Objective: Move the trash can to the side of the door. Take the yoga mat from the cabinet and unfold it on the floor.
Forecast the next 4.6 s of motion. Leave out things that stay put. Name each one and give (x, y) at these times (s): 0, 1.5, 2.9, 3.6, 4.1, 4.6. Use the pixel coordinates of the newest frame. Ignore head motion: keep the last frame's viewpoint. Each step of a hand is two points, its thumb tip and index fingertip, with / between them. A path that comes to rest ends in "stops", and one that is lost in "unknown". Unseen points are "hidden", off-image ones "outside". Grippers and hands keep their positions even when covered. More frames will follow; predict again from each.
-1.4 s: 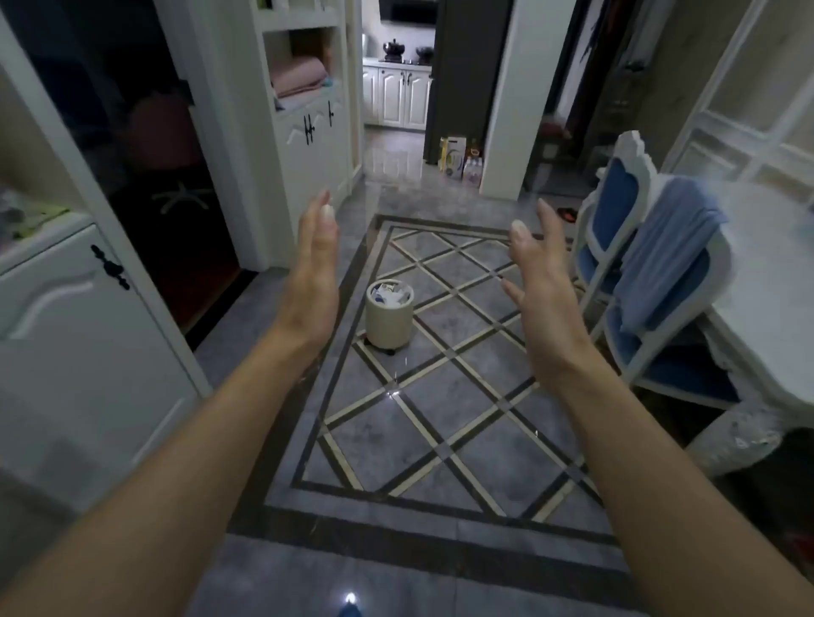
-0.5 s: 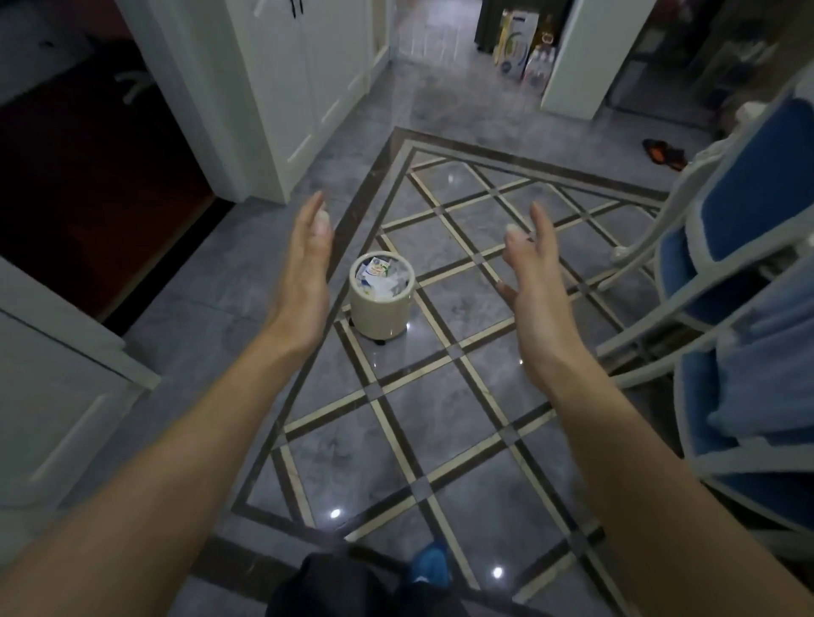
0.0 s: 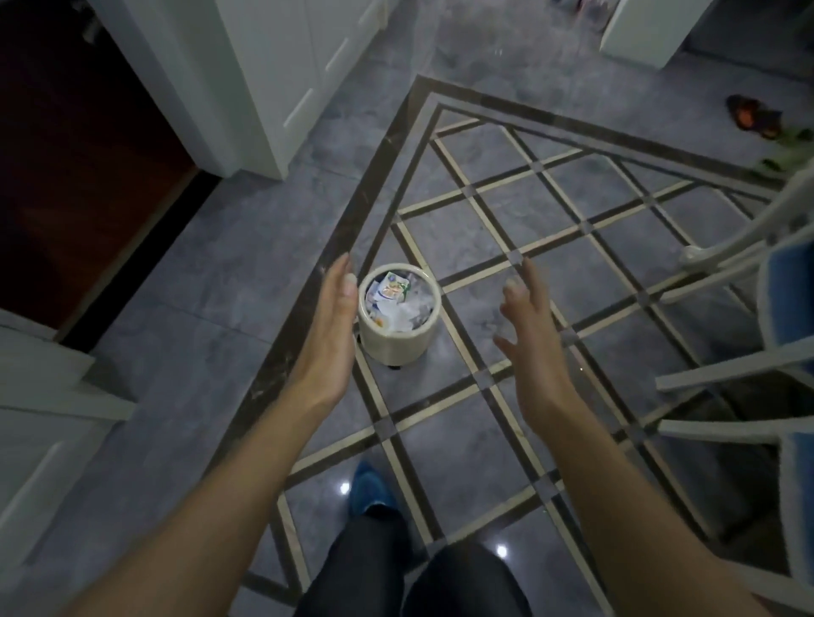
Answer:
cream trash can: (399, 314) (391, 299) (122, 274) outside hidden hidden
left hand: (350, 274)/(346, 247) (362, 276)/(348, 279) (55, 241)/(43, 241) outside unknown
right hand: (506, 278)/(526, 248) (416, 287)/(424, 281) (151, 240)/(163, 236) outside unknown

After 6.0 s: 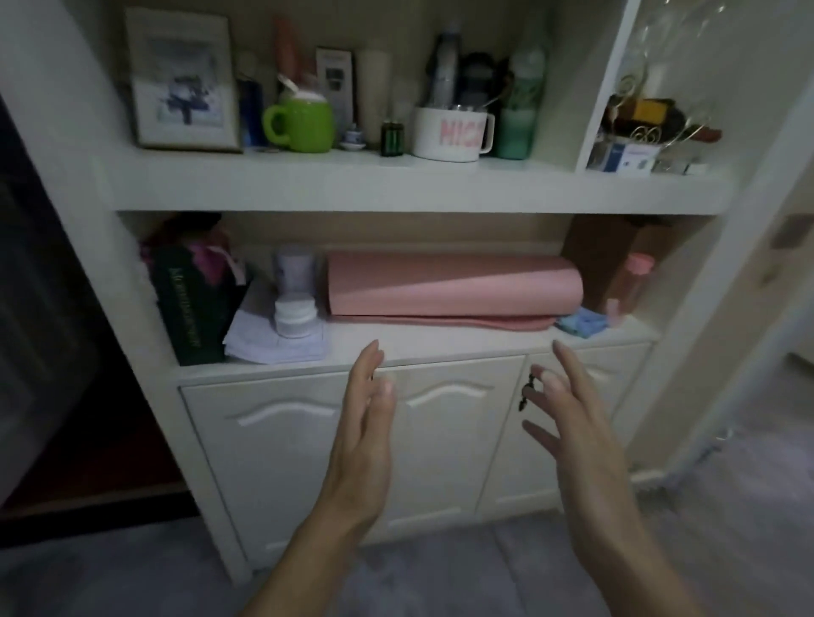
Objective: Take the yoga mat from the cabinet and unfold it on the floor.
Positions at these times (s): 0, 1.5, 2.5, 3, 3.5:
pink yoga mat: (453, 289) (462, 297) (530, 262) (588, 306) (789, 450)
left hand: (385, 380)/(384, 340) (339, 283)/(329, 292) (378, 230)/(370, 233) (392, 293)/(372, 302) (626, 394)/(609, 306)
right hand: (542, 371)/(552, 336) (559, 263)/(566, 286) (665, 232)/(656, 246) (773, 253)/(761, 264) outside

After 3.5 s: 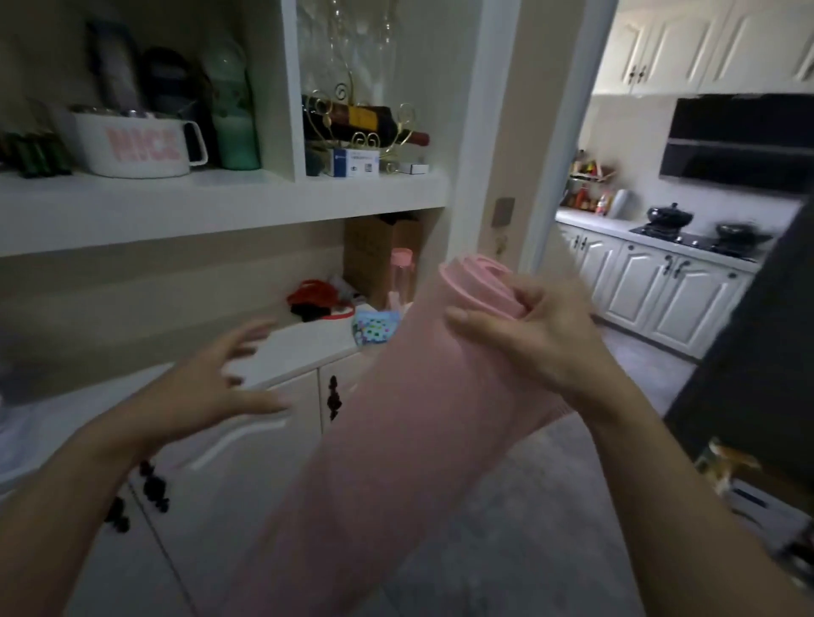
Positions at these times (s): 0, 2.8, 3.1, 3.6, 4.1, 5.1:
pink yoga mat: (401, 445) hidden hidden outside outside outside
left hand: (289, 427)/(287, 328) outside outside outside outside outside

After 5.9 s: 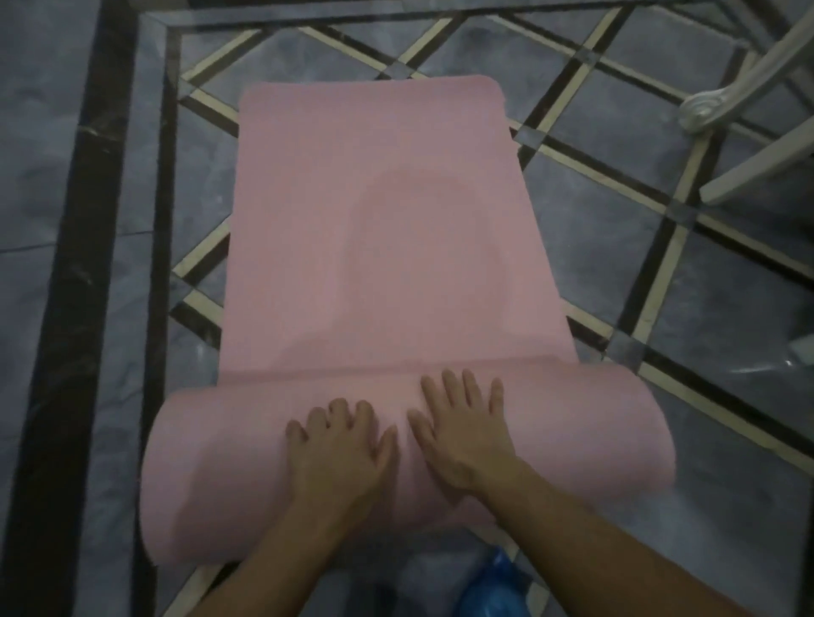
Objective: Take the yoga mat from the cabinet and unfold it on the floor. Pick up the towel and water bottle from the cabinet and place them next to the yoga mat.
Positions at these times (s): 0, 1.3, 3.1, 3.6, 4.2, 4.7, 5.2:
pink yoga mat: (394, 324) outside hidden (426, 578) stops
left hand: (387, 437)/(358, 436) outside unknown
right hand: (415, 411)/(427, 370) outside unknown

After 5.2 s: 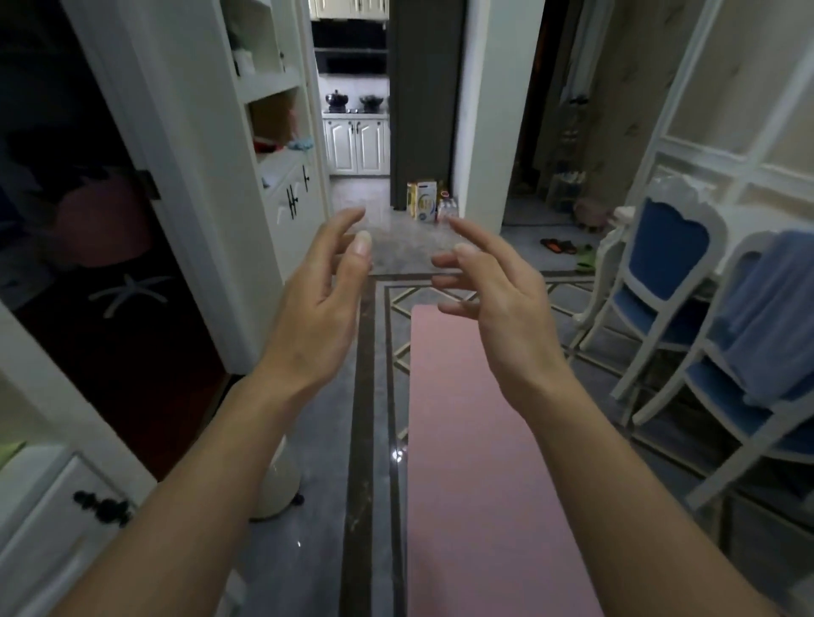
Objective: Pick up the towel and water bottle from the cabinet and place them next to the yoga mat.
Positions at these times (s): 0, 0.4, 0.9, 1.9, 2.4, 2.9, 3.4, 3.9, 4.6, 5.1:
blue patterned towel: (300, 144) (300, 144) (300, 144) (300, 144) (300, 144) (300, 144) (304, 138) (295, 121) (296, 119) (296, 128)
left hand: (364, 236)/(368, 202) (273, 188)/(286, 166) (271, 123)/(274, 111) (316, 110)/(318, 107) (316, 108)/(314, 106) (312, 103)/(305, 105) (307, 145)/(302, 142) (297, 121)/(293, 124) (300, 122)/(295, 123) (302, 129)/(296, 128)
right hand: (461, 242)/(448, 213) (337, 169)/(342, 155) (324, 106)/(322, 98) (340, 102)/(338, 99) (334, 95)/(331, 92) (316, 91)/(314, 92) (300, 102)/(296, 100) (292, 118)/(292, 115) (299, 115)/(297, 109) (301, 113)/(294, 103)

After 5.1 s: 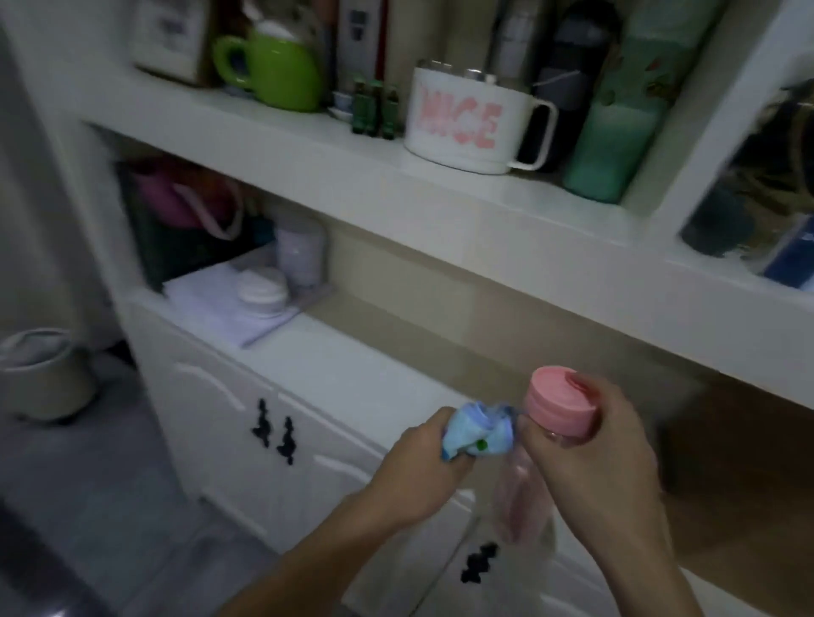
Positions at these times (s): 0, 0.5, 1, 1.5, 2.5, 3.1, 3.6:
blue patterned towel: (480, 431) outside outside outside outside outside outside
pink water bottle: (541, 452) (70, 408) outside outside outside outside outside
left hand: (467, 452)/(468, 425) outside outside outside outside outside outside
right hand: (515, 424)/(559, 378) outside/(25, 279) outside outside outside outside outside/(15, 615)

